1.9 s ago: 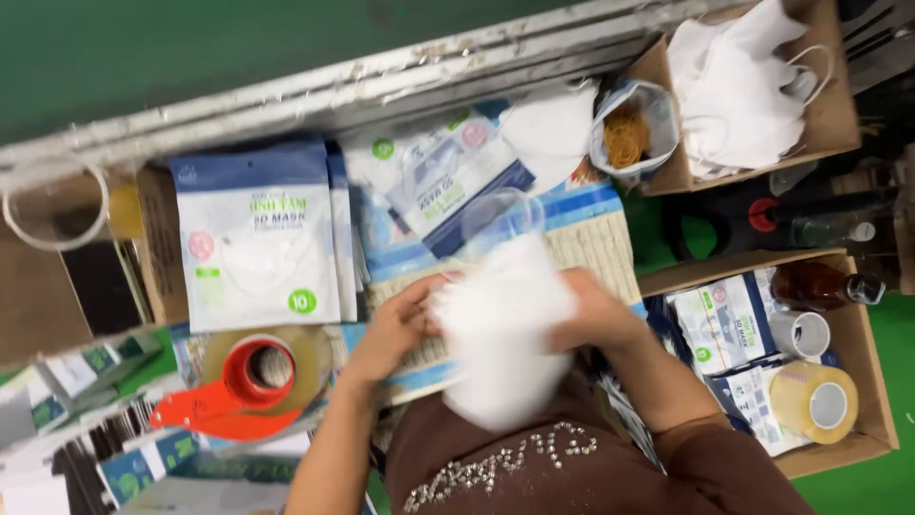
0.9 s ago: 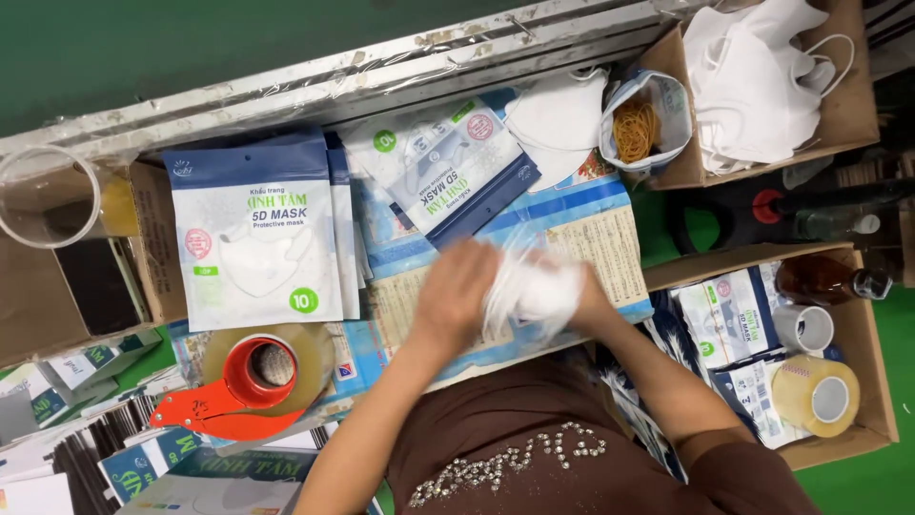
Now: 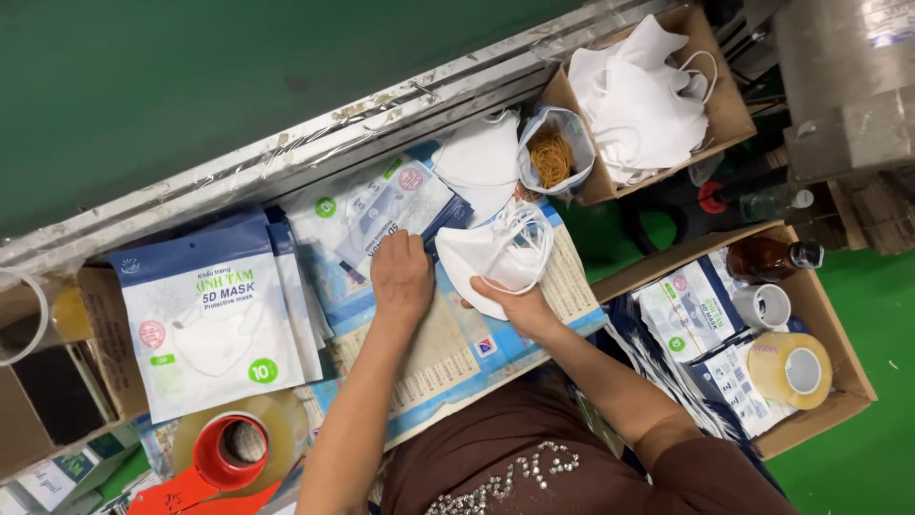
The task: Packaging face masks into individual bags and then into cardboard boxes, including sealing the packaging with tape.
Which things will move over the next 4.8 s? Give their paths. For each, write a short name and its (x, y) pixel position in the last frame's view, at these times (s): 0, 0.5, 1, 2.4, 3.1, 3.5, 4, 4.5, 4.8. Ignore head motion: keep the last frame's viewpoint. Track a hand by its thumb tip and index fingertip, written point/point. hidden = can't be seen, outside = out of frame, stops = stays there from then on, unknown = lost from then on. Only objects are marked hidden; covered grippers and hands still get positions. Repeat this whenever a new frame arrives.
stack of white face masks: (489, 260) (512, 283) (513, 376) hidden hidden hidden hidden hidden hidden
blue and white mask pouch: (405, 212) (420, 232) (429, 286) (483, 374) (457, 374) (461, 381) (428, 368) (188, 317) (184, 328)
stack of filled mask pouches: (212, 315) (212, 315) (212, 315) (212, 315) (212, 315) (212, 315) (212, 315) (237, 300) (217, 312)
left hand: (423, 260)/(421, 256) (436, 274)/(431, 273) (486, 345)/(456, 320) (478, 356)/(474, 348) (435, 347)/(426, 347) (446, 365)/(436, 360) (393, 362)/(349, 338) (177, 331)/(157, 322) (161, 335)/(180, 318)
right hand: (475, 285)/(470, 266) (495, 303)/(495, 277) (489, 342)/(491, 305) (491, 360)/(494, 356) (495, 375)/(505, 373) (510, 386)/(513, 378) (490, 349)/(480, 346) (256, 375)/(256, 294) (234, 391)/(250, 300)

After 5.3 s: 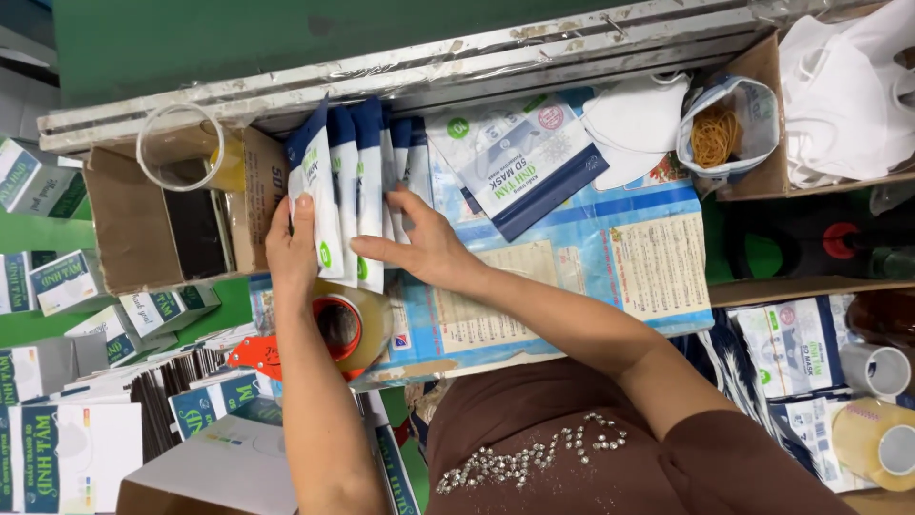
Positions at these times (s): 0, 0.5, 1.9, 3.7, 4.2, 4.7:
blue and white mask pouch: (315, 197) (316, 195) (452, 346) hidden hidden hidden
stack of filled mask pouches: (355, 193) (369, 184) (510, 322) hidden hidden hidden
left hand: (303, 201)/(300, 195) (308, 209)/(290, 202) (444, 360)/(437, 311) (300, 349)/(302, 345) unknown
right hand: (361, 248)/(378, 197) (358, 240)/(378, 158) (546, 350)/(521, 319) (448, 320)/(437, 310) outside (609, 36)/outside

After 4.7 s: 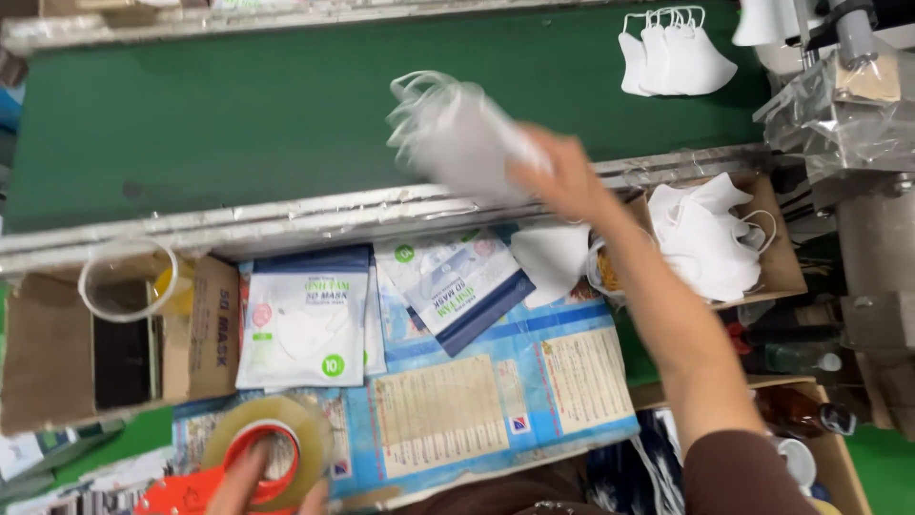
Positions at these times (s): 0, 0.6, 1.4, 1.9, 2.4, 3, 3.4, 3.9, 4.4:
stack of white face masks: (465, 140) (450, 400) (473, 431) (517, 421) (564, 325) (553, 320) (560, 360) (566, 433) hidden
blue and white mask pouch: (460, 289) (460, 289) (460, 289) (460, 289) (464, 272) (466, 285) (483, 304) (478, 348) (515, 406)
right hand: (516, 172)/(507, 141) (485, 426)/(474, 387) (479, 445)/(477, 392) (508, 416)/(499, 378) (536, 343)/(522, 330) (525, 345)/(517, 325) (525, 376)/(513, 354) (529, 406)/(532, 382) (535, 425)/(529, 405)

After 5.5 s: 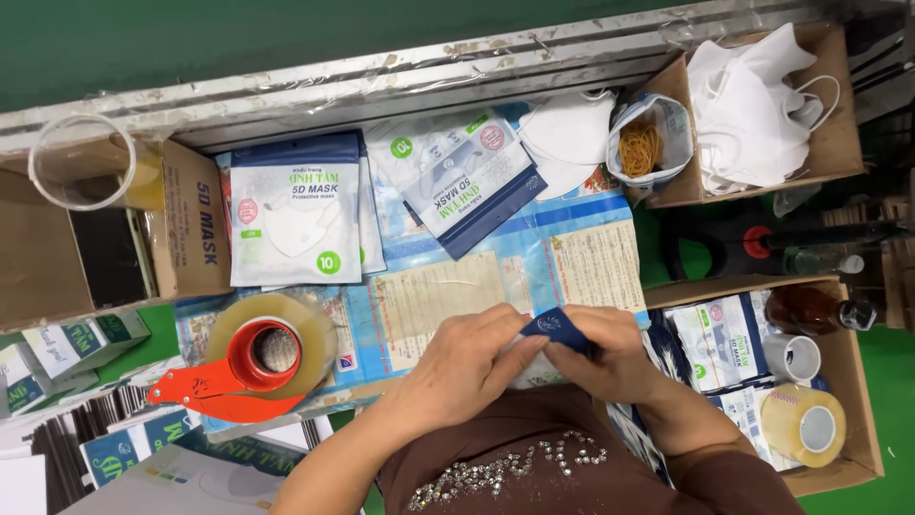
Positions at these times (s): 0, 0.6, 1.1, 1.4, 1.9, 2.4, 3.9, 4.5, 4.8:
blue and white mask pouch: (540, 351) (520, 336) (526, 365) (522, 362) (531, 311) (277, 216) stops
stack of white face masks: hidden hidden hidden hidden hidden hidden (467, 200) (472, 292) (520, 348)
left hand: (537, 346)/(535, 337) (491, 318)/(486, 315) (520, 358)/(517, 348) (519, 360)/(516, 350) (493, 319)/(485, 296) (268, 229)/(203, 208) (424, 269)/(401, 231) (442, 312)/(445, 275) (362, 296)/(471, 311)
right hand: (548, 345)/(543, 336) (545, 350)/(551, 347) (534, 364)/(531, 350) (549, 363)/(548, 352) (608, 318)/(602, 317) (517, 333)/(519, 328) (487, 222)/(485, 172) (504, 326)/(492, 285) (530, 345)/(515, 306)

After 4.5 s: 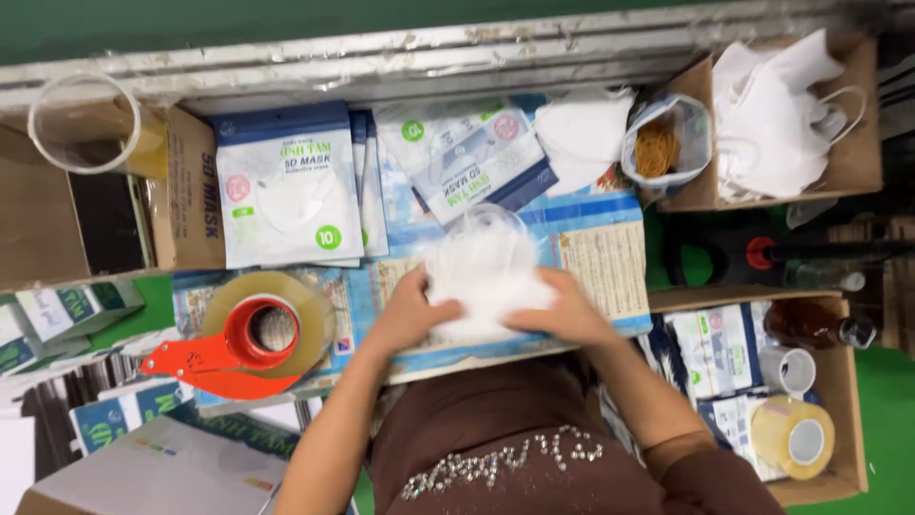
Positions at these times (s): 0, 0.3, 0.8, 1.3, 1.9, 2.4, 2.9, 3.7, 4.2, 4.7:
stack of white face masks: (483, 283) (529, 341) (500, 317) (520, 354) (598, 235) (586, 237) (584, 236) (562, 269) (531, 304) hidden
blue and white mask pouch: (479, 160) (479, 160) (479, 160) (479, 160) (493, 167) (484, 163) (479, 170) (467, 239) (521, 298) (518, 353)
left hand: (454, 302)/(457, 265) (376, 280)/(482, 302) (486, 330)/(486, 304) (510, 352)/(518, 315) (486, 228)/(492, 213) (489, 222)/(490, 215) (490, 224)/(492, 214) (518, 288)/(510, 281) (547, 352)/(540, 332) (535, 354)/(529, 303)
right hand: (514, 319)/(503, 278) (539, 338)/(526, 300) (512, 321)/(514, 274) (515, 325)/(509, 282) (563, 248)/(552, 237) (551, 252)/(542, 242) (550, 254)/(541, 239) (531, 308)/(526, 282) (540, 336)/(535, 311) (540, 379)/(525, 346)

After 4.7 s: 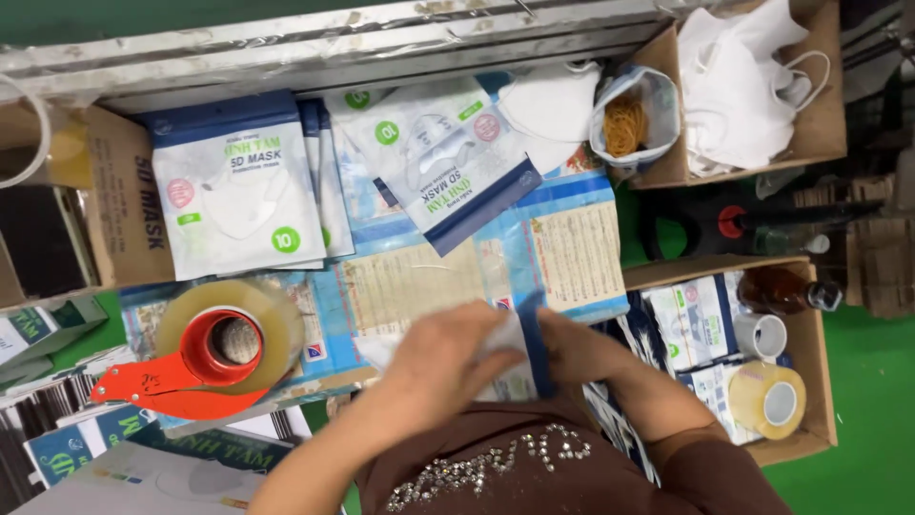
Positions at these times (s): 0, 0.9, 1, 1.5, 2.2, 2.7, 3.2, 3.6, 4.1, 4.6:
blue and white mask pouch: (493, 351) (493, 346) (490, 349) (490, 346) (348, 231) (245, 195) (255, 196) stops
stack of white face masks: hidden hidden hidden hidden hidden hidden outside outside outside (428, 202)
left hand: (510, 354)/(499, 301) (505, 348)/(500, 337) (498, 345)/(492, 337) (466, 320)/(453, 313) (326, 238)/(274, 228) (315, 217)/(288, 192) (457, 238)/(422, 189) (451, 229)/(411, 181) (451, 228)/(408, 182) (430, 258)/(412, 219)
right hand: (522, 368)/(505, 335) (499, 353)/(502, 345) (501, 355)/(508, 348) (539, 349)/(541, 343) (527, 305)/(518, 289) (482, 282)/(477, 260) outside outside outside (494, 214)/(483, 173)

